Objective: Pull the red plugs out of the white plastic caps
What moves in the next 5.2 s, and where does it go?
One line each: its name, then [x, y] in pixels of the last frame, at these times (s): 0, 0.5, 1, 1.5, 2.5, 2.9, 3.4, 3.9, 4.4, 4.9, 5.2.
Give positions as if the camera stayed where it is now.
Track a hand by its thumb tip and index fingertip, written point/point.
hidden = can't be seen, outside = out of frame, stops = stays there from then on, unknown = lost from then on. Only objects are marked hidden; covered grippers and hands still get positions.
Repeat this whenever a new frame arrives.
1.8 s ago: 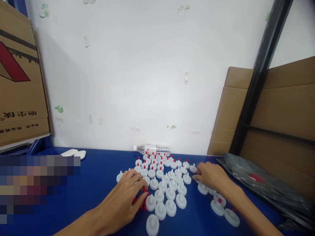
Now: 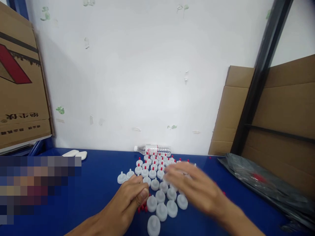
white plastic cap: [187, 172] [197, 162] [193, 176] stops
white plastic cap: [203, 189] [203, 189] [203, 189] [202, 188] [159, 198] [157, 202] [156, 200] [193, 155] [200, 181] [197, 188] [197, 188]
left hand: [147, 187]/[138, 207] [148, 191]/[142, 203] [145, 189]/[144, 193] [145, 190]/[148, 193] [155, 209]/[154, 204] [153, 206]/[150, 211] [154, 197]/[149, 212] [146, 183]/[138, 199] [145, 187]/[148, 198] [145, 192]/[153, 190] [145, 193]/[153, 192]
right hand: [181, 184]/[167, 179] [197, 163]/[195, 164] [195, 171]/[197, 169] [203, 189]/[201, 185] [159, 203]/[154, 191] [156, 206]/[156, 196] [156, 205]/[156, 196] [193, 157]/[190, 153] [198, 176]/[200, 177] [212, 183]/[208, 179] [216, 187]/[209, 181]

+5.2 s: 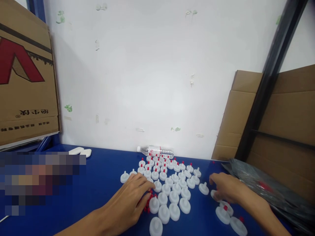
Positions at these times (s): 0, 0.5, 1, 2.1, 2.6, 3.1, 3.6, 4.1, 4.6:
white plastic cap: [216, 195] [202, 160] [163, 205] [200, 169] [205, 188] stops
white plastic cap: [227, 208] [227, 208] [227, 208] [227, 208] [227, 208] [221, 199] [223, 196] [218, 188] [192, 158]
left hand: [149, 194]/[156, 193] [149, 192]/[156, 197] [159, 212]/[156, 210] [150, 192]/[148, 204] [149, 193]/[150, 202] [150, 193]/[151, 202] [148, 193]/[154, 195] [148, 191]/[155, 196] [151, 191]/[155, 198]
right hand: [220, 193]/[213, 186] [202, 162]/[203, 160] [159, 216]/[159, 200] [198, 169]/[198, 170] [210, 188]/[213, 186] [227, 202]/[223, 197] [216, 181]/[217, 179] [222, 189]/[217, 186] [192, 163]/[189, 155]

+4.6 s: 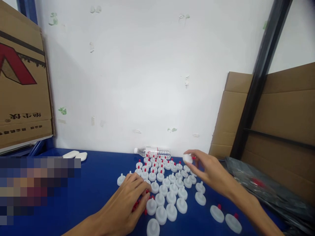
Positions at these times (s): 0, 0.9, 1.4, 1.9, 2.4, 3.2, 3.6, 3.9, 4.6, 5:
white plastic cap: [188, 158] [159, 203] [195, 156] [193, 188] [190, 192] stops
white plastic cap: [217, 213] [217, 213] [217, 213] [217, 213] [216, 214] [188, 167] [160, 206] [160, 211] [204, 166] [201, 179]
left hand: [147, 193]/[151, 200] [153, 202]/[148, 217] [144, 191]/[141, 205] [148, 194]/[153, 201] [147, 195]/[153, 200] [147, 195]/[153, 198] [154, 212]/[153, 212] [151, 213]/[150, 220] [147, 190]/[144, 203] [146, 191]/[145, 203]
right hand: [188, 163]/[185, 155] [157, 212]/[154, 192] [194, 156]/[192, 151] [192, 183]/[193, 186] [211, 196]/[212, 194] [189, 170]/[188, 166] [158, 218]/[154, 202] [156, 220]/[161, 212] [203, 164]/[201, 163] [200, 169]/[203, 172]

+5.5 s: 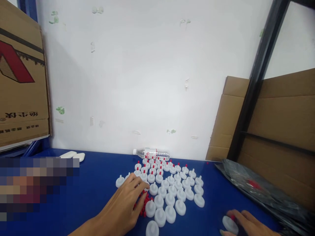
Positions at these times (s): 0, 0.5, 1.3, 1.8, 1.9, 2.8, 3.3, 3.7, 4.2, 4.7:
white plastic cap: [202, 213] [170, 200] [198, 210] [195, 214] stops
white plastic cap: [185, 170] [185, 170] [185, 170] [185, 170] [185, 170] [183, 169] [163, 171] hidden hidden hidden
left hand: [144, 192]/[150, 195] [149, 201]/[150, 199] [146, 194]/[146, 202] [146, 196]/[149, 202] [145, 195]/[149, 202] [144, 194]/[149, 200] [145, 191]/[151, 186] [145, 188]/[144, 200] [134, 181]/[131, 199] [144, 193]/[150, 201]

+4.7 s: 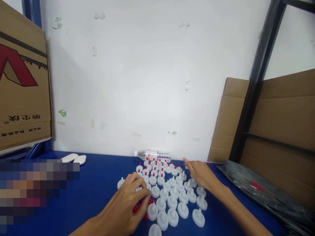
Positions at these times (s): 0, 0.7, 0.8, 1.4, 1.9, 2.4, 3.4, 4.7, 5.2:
white plastic cap: [179, 170] [180, 168] [182, 163] [180, 164] [179, 164] [179, 166] [179, 169] stops
white plastic cap: [174, 172] [174, 172] [174, 172] [174, 172] [174, 172] [174, 172] [154, 182] hidden hidden
left hand: [146, 195]/[152, 203] [147, 197]/[149, 203] [146, 192]/[148, 199] [148, 195]/[146, 210] [149, 195]/[149, 204] [146, 197]/[151, 200] [150, 191]/[143, 209] [145, 197]/[153, 200] [145, 189]/[150, 192]
right hand: [184, 159]/[190, 173] [180, 165]/[181, 172] [179, 164]/[179, 164] [158, 197]/[158, 203] [180, 164]/[178, 169] [176, 169]/[173, 173] [161, 194]/[158, 201] [167, 180]/[160, 172] [163, 189]/[160, 178]

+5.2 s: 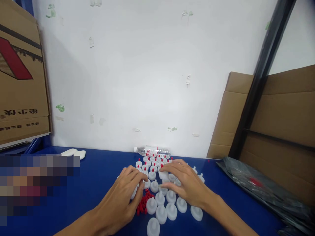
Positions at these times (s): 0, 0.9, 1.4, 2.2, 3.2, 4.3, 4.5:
white plastic cap: [164, 175] [153, 191] [161, 174] [161, 175] [159, 176] hidden hidden
left hand: [144, 184]/[149, 187] [149, 193]/[146, 202] [139, 176]/[131, 200] [143, 186]/[148, 187] [138, 174]/[143, 167] stops
right hand: [162, 184]/[159, 173] [157, 199]/[154, 203] [169, 178]/[163, 183] [165, 179]/[157, 172] [165, 178]/[161, 185] [164, 181]/[159, 186] [164, 181]/[159, 185]

